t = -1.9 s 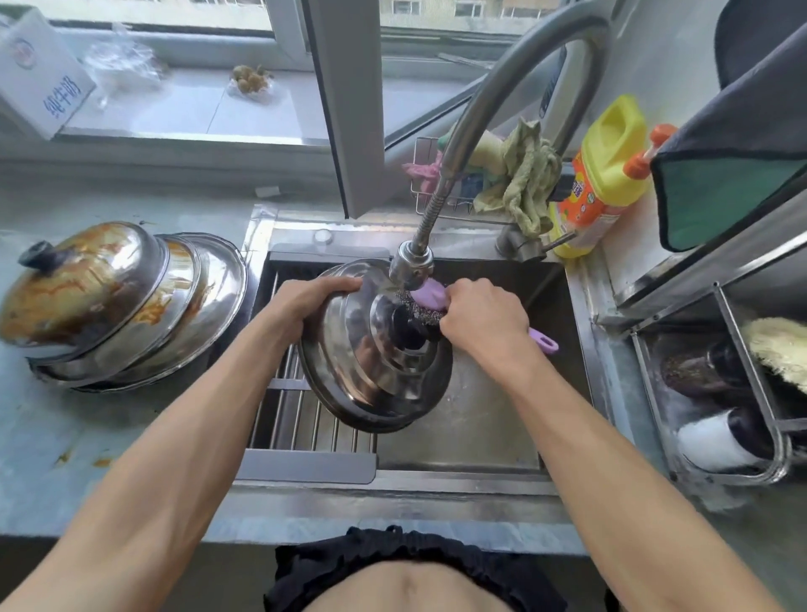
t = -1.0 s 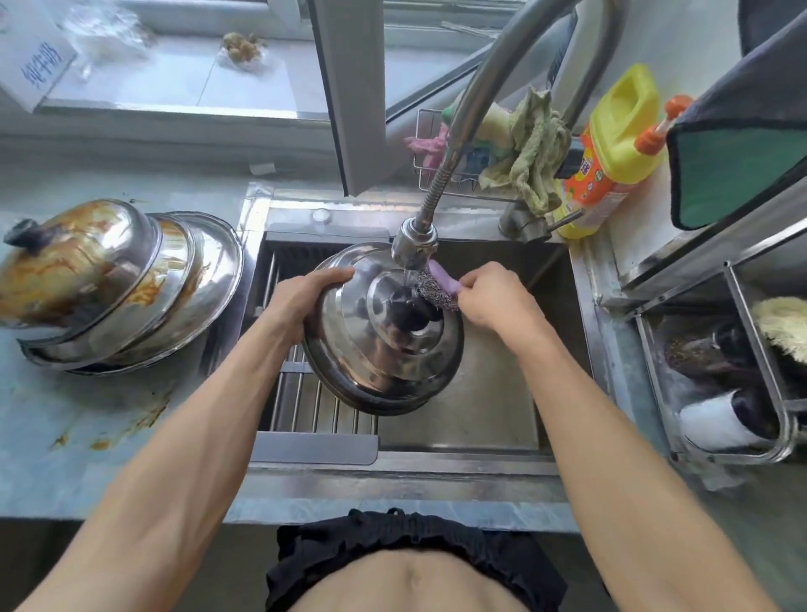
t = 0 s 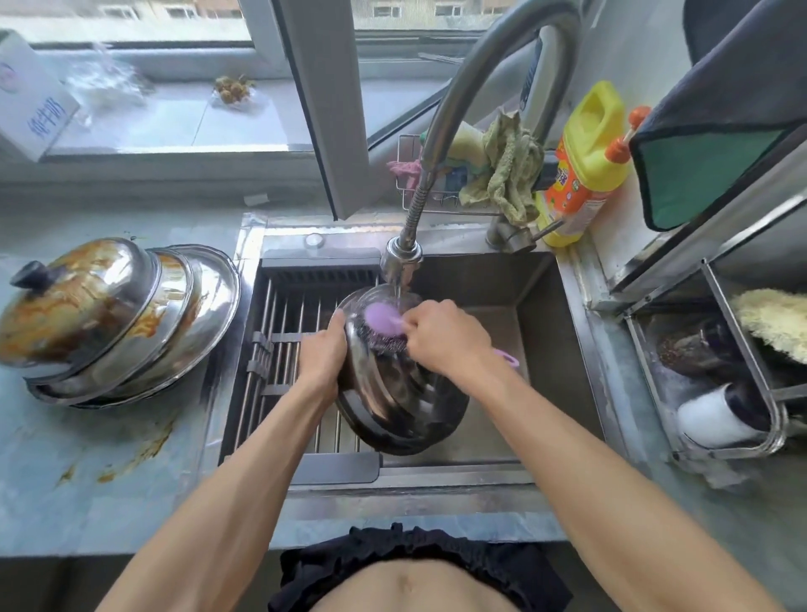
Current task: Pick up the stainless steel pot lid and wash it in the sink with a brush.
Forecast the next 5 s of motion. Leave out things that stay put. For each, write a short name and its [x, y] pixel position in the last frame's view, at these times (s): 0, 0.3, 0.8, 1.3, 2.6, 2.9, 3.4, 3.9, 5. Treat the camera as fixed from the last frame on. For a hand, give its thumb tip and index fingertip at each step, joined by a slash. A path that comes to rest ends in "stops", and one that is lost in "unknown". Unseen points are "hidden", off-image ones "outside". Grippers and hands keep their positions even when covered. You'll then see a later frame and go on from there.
stainless steel pot lid with black knob: [398, 374] [408, 386] [415, 382] [418, 374] [406, 358] [412, 353] [414, 378] [414, 385] [438, 372]
purple-handled steel wool brush: [393, 323] [393, 334] [398, 304] [467, 308] [454, 298] [485, 327] [440, 336] [432, 347] [492, 295]
left hand: [343, 308]/[357, 342] [349, 335]/[365, 362] [342, 339]/[368, 365] [342, 341]/[368, 355] [327, 324]/[355, 340] [336, 320]/[363, 339] [380, 337]/[391, 373] [384, 357]/[395, 368] [379, 346]/[380, 365]
right hand: [414, 330]/[414, 341] [420, 337]/[418, 340] [423, 312]/[421, 311] [462, 300]/[484, 329] [471, 309]/[467, 315] [495, 336]/[494, 357] [452, 336]/[461, 363] [448, 348]/[461, 368] [488, 292]/[505, 315]

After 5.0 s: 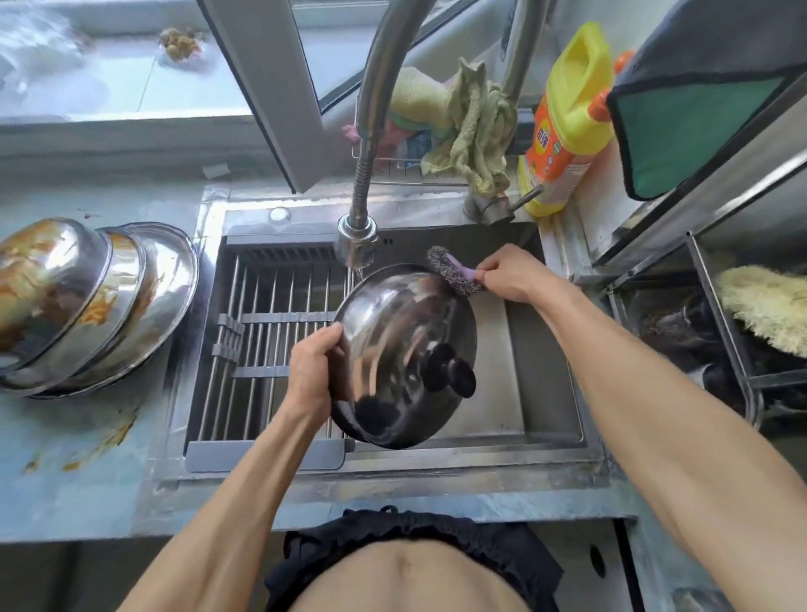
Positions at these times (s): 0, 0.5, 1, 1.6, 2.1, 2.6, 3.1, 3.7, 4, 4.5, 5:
stainless steel pot lid with black knob: [403, 356] [375, 338] [374, 315] [398, 299] [384, 321] [376, 357] [360, 338] [361, 335] [352, 329] [355, 338] [340, 323]
purple-handled steel wool brush: [464, 273] [477, 320] [482, 340] [467, 341] [395, 337] [394, 270] [447, 343] [404, 296] [440, 318] [400, 288] [417, 341]
left hand: [343, 330]/[340, 350] [292, 321]/[312, 315] [303, 325]/[317, 315] [351, 308]/[371, 292] [329, 294]/[351, 303] [321, 302]/[335, 316] [296, 310]/[322, 308] [309, 302]/[314, 327] [280, 300]/[300, 307] [303, 311]/[310, 344] [282, 300]/[289, 320]
right hand: [459, 269]/[478, 293] [475, 319]/[481, 338] [489, 349]/[480, 348] [478, 366]/[472, 356] [414, 353]/[420, 362] [409, 278]/[410, 275] [459, 354]/[461, 371] [419, 310]/[422, 316] [449, 325]/[456, 348] [415, 300]/[417, 308] [435, 352]/[446, 373]

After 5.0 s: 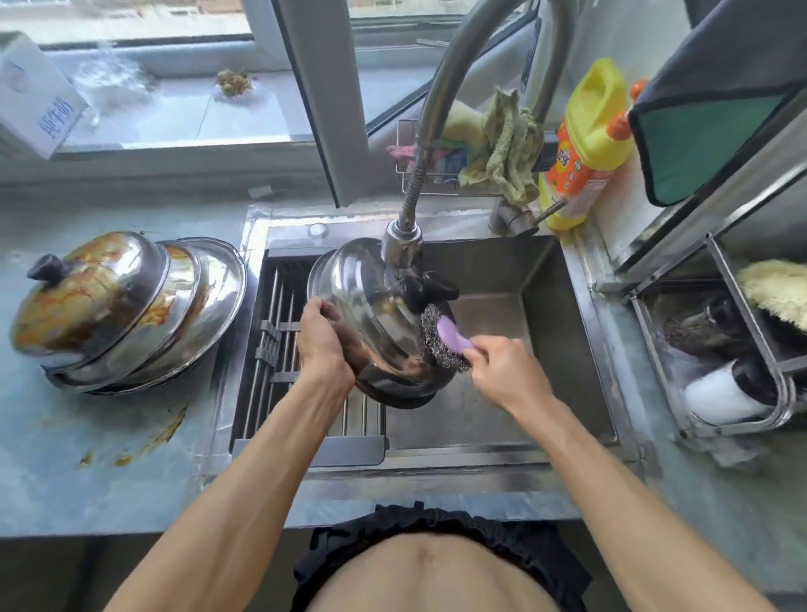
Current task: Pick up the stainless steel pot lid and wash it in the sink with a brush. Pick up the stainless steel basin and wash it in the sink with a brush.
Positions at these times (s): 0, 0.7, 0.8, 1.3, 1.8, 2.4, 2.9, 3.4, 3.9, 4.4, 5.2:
stainless steel pot lid with black knob: [382, 322] [428, 349] [429, 351] [418, 329] [432, 330] [510, 338] [482, 318] [440, 332] [439, 349] [441, 337] [449, 373]
purple-handled steel wool brush: [454, 339] [516, 311] [522, 323] [504, 328] [509, 314] [633, 313] [616, 330] [393, 331] [423, 313] [394, 328] [431, 339]
left hand: [329, 301]/[337, 318] [396, 305]/[400, 335] [393, 311]/[401, 339] [374, 323]/[394, 358] [400, 288]/[403, 310] [513, 372]/[497, 380] [430, 353]/[430, 338] [365, 311]/[376, 312] [369, 314]/[380, 311] [373, 302]/[386, 301] [388, 319]/[398, 328]
right hand: [470, 350]/[483, 369] [521, 326]/[520, 352] [514, 334]/[527, 363] [477, 322]/[479, 338] [480, 325]/[498, 333] [578, 320]/[592, 332] [570, 335]/[585, 352] [416, 347]/[410, 349] [440, 323]/[436, 330] [416, 338]/[414, 347] [450, 355]/[444, 357]

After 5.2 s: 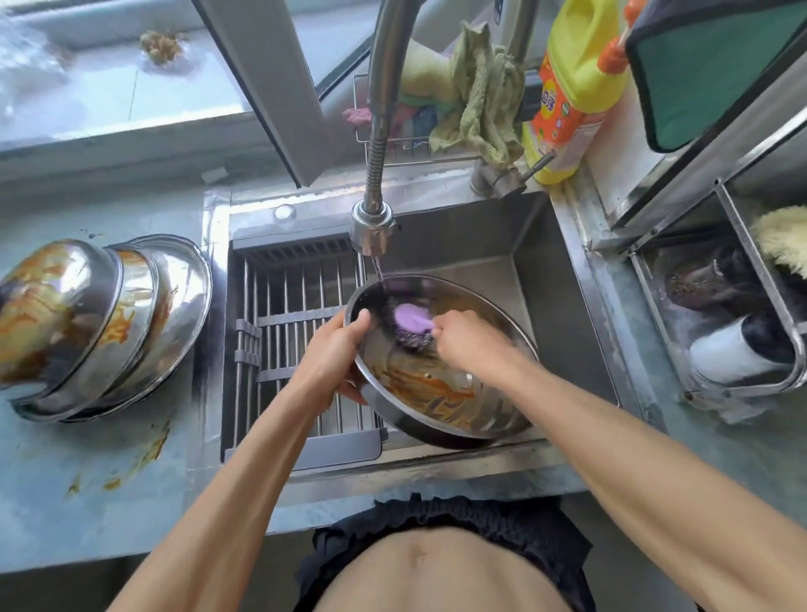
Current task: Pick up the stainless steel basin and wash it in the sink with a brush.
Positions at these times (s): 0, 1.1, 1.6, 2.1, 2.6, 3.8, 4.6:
stainless steel pot lid with black knob: [440, 361] [418, 325] [413, 320] [411, 308] [427, 299] [419, 311] [418, 308]
purple-handled steel wool brush: [419, 323] [402, 305] [421, 307] [373, 339] [388, 337] [423, 348] [464, 342]
left hand: [368, 311]/[381, 318] [352, 306]/[365, 284] [351, 305]/[351, 265] [344, 290]/[343, 271] [356, 290]/[356, 270] [354, 298]/[358, 271] [365, 296]/[352, 252]
right hand: [441, 339]/[435, 340] [424, 321]/[420, 324] [437, 320]/[431, 324] [400, 346]/[400, 355] [415, 345]/[415, 353] [451, 357]/[445, 362] [491, 355]/[484, 352]

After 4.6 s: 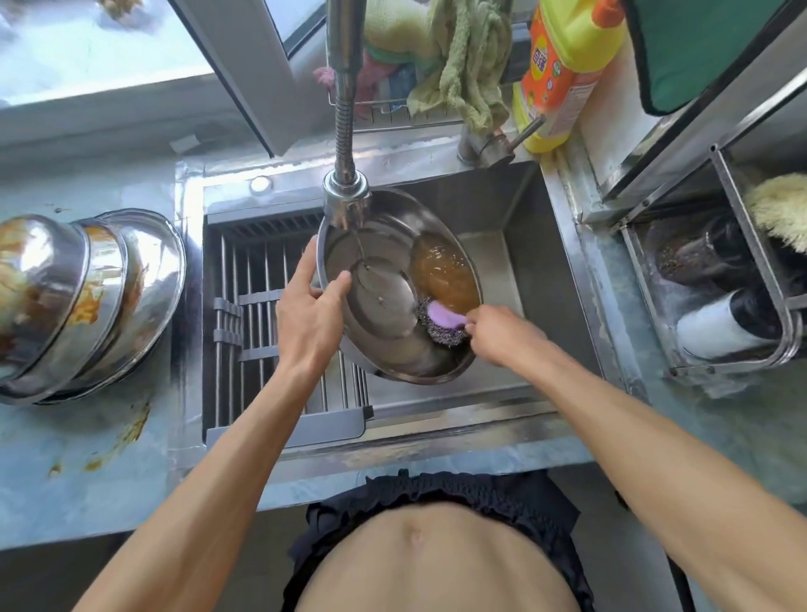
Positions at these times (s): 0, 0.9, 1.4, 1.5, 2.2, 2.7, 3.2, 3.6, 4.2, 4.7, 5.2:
stainless steel pot lid with black knob: [398, 285] [398, 294] [419, 303] [421, 307] [434, 322] [430, 320] [408, 276] [413, 259] [413, 285] [432, 295] [421, 297]
purple-handled steel wool brush: [449, 319] [442, 293] [384, 273] [401, 274] [504, 320] [507, 322] [518, 273] [491, 259] [366, 310] [396, 271] [399, 289]
left hand: [343, 273]/[329, 227] [338, 294]/[330, 250] [350, 287]/[354, 271] [346, 291]/[354, 283] [390, 265]/[385, 282] [378, 278]/[377, 283] [330, 289]/[337, 263] [330, 267]/[338, 257] [324, 267]/[344, 271] [345, 260]/[366, 260] [332, 262]/[356, 265]
right hand: [475, 332]/[470, 330] [468, 307]/[465, 305] [409, 287]/[404, 291] [428, 289]/[420, 288] [502, 330]/[511, 334] [494, 359]/[498, 340] [491, 315]/[493, 323] [491, 290]/[510, 253] [408, 319]/[389, 324] [438, 292]/[413, 281] [442, 311]/[420, 302]

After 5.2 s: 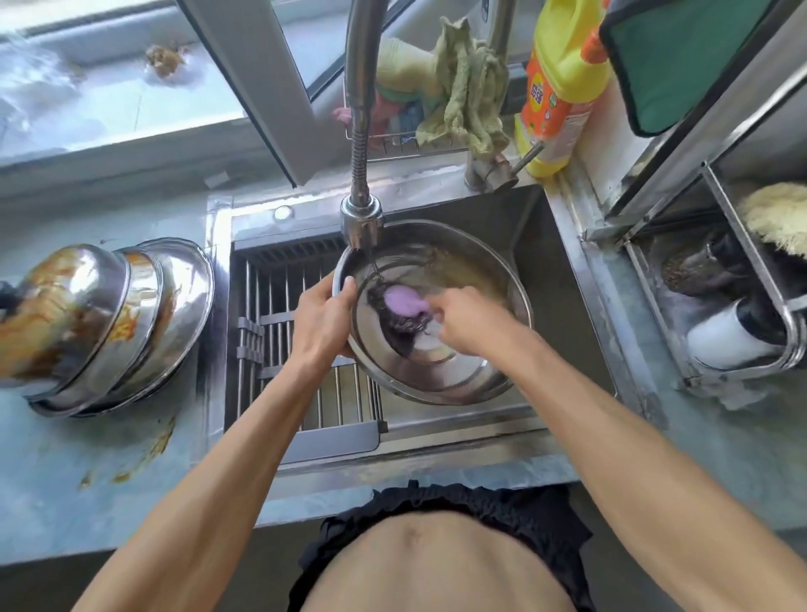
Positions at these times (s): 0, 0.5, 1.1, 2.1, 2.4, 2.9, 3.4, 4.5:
stainless steel pot lid with black knob: [431, 310] [442, 323] [433, 327] [411, 289] [418, 291] [429, 311] [431, 291] [420, 281]
purple-handled steel wool brush: [411, 304] [454, 282] [474, 300] [459, 333] [399, 350] [477, 282] [443, 361] [496, 285]
left hand: [348, 279]/[370, 281] [373, 283]/[388, 268] [351, 287]/[369, 288] [354, 249]/[355, 237] [355, 268]/[347, 241] [396, 272]/[386, 237] [376, 260]/[372, 233] [356, 285]/[360, 279]
right hand: [452, 324]/[431, 317] [483, 306]/[468, 288] [507, 308]/[499, 298] [474, 322]/[488, 315] [436, 342]/[431, 351] [491, 287]/[486, 284] [469, 356]/[472, 358] [497, 325]/[494, 312]

